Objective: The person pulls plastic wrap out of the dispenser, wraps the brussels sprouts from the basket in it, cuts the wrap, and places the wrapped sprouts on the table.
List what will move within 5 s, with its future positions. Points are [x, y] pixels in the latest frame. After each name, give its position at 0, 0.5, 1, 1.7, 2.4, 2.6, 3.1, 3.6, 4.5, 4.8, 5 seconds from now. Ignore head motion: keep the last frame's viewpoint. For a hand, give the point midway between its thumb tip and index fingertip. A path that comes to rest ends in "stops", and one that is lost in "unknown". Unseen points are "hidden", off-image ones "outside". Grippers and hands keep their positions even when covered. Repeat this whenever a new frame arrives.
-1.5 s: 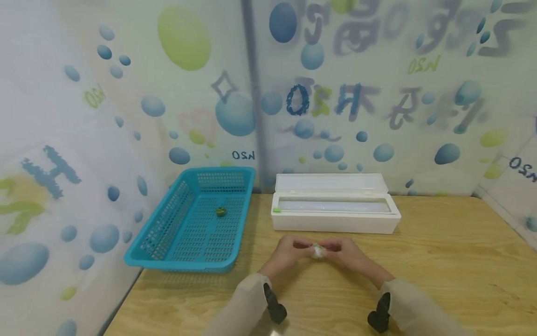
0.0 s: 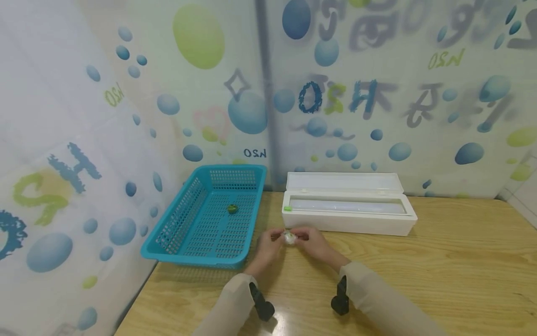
left hand: [279, 234] [287, 228] [305, 214] [299, 202] [296, 207] [296, 207] [295, 208] [296, 205] [296, 196] stops
right hand: [288, 237] [299, 232] [331, 218] [375, 203] [389, 209] stops

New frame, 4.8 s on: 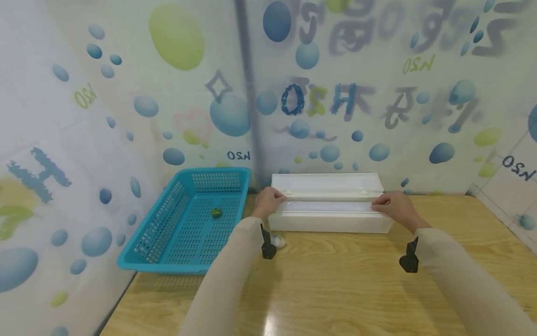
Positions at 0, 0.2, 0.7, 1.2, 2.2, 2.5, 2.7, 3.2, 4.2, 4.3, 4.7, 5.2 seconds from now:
clear plastic wrap sheet: [329, 206] [329, 206] [329, 206] [329, 203] [330, 193] [330, 191] [331, 188] [332, 183] [334, 171] [335, 170] stops
left hand: [280, 199] [280, 199] [280, 199] [279, 196] [278, 182] [277, 177] [277, 173] [275, 163] [274, 142] [274, 140] [273, 132] [275, 136]
right hand: [368, 207] [369, 207] [370, 205] [371, 198] [375, 181] [377, 174] [379, 170] [384, 159] [400, 137] [401, 135] [407, 127] [413, 128]

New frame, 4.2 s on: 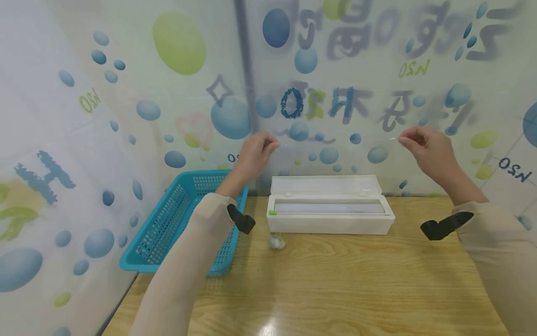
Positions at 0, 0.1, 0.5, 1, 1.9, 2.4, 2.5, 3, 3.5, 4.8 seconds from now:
clear plastic wrap sheet: [332, 173] [333, 172] [334, 168] [336, 169] [341, 186] [344, 199] [345, 203] [346, 225] [346, 244] [339, 261]
left hand: [274, 144] [273, 142] [272, 135] [274, 138] [276, 169] [279, 199] [280, 207] [288, 245] [295, 274] [289, 308]
right hand: [396, 139] [397, 137] [402, 129] [408, 130] [422, 156] [429, 182] [429, 188] [431, 217] [423, 246] [403, 301]

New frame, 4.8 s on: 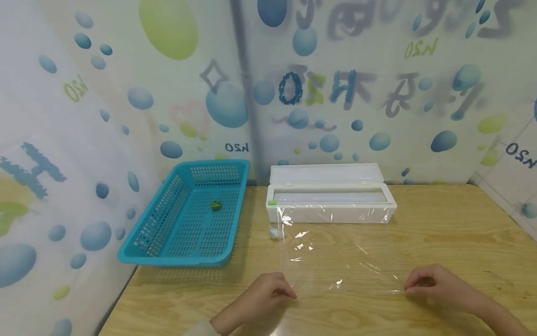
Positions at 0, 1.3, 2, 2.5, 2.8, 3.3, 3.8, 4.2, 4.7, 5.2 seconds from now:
left hand: [289, 300] [270, 297] [237, 205] [221, 192] [215, 195] [208, 203] [211, 204] [212, 205] [213, 205] [208, 197]

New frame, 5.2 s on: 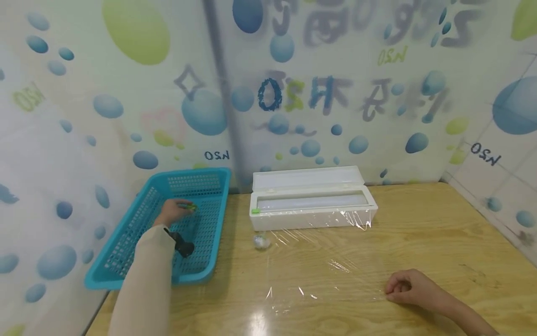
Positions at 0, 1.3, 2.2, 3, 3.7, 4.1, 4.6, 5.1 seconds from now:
green brussels sprout: [191, 208] [234, 192] [314, 258] [324, 275] stops
left hand: [188, 208] [234, 193] [312, 261] [323, 279] [319, 277] [313, 276] [291, 289] [276, 310]

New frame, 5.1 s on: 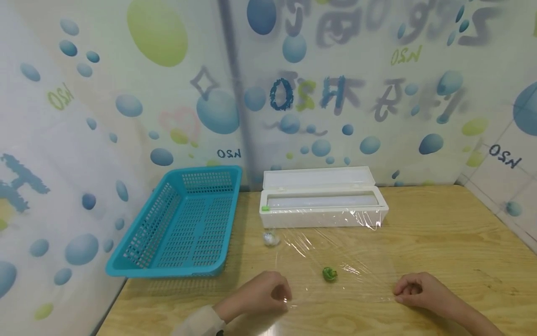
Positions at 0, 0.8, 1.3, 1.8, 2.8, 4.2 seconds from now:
green brussels sprout: [330, 273] [330, 273] [330, 273] [330, 273] [330, 273] [328, 261]
clear plastic wrap sheet: [333, 260] [334, 260] [333, 253] [330, 247] [328, 245] [328, 240]
left hand: [284, 305] [279, 305] [277, 287] [277, 260] [275, 263] [317, 265]
right hand: [392, 297] [391, 296] [388, 280] [379, 259] [379, 262] [333, 260]

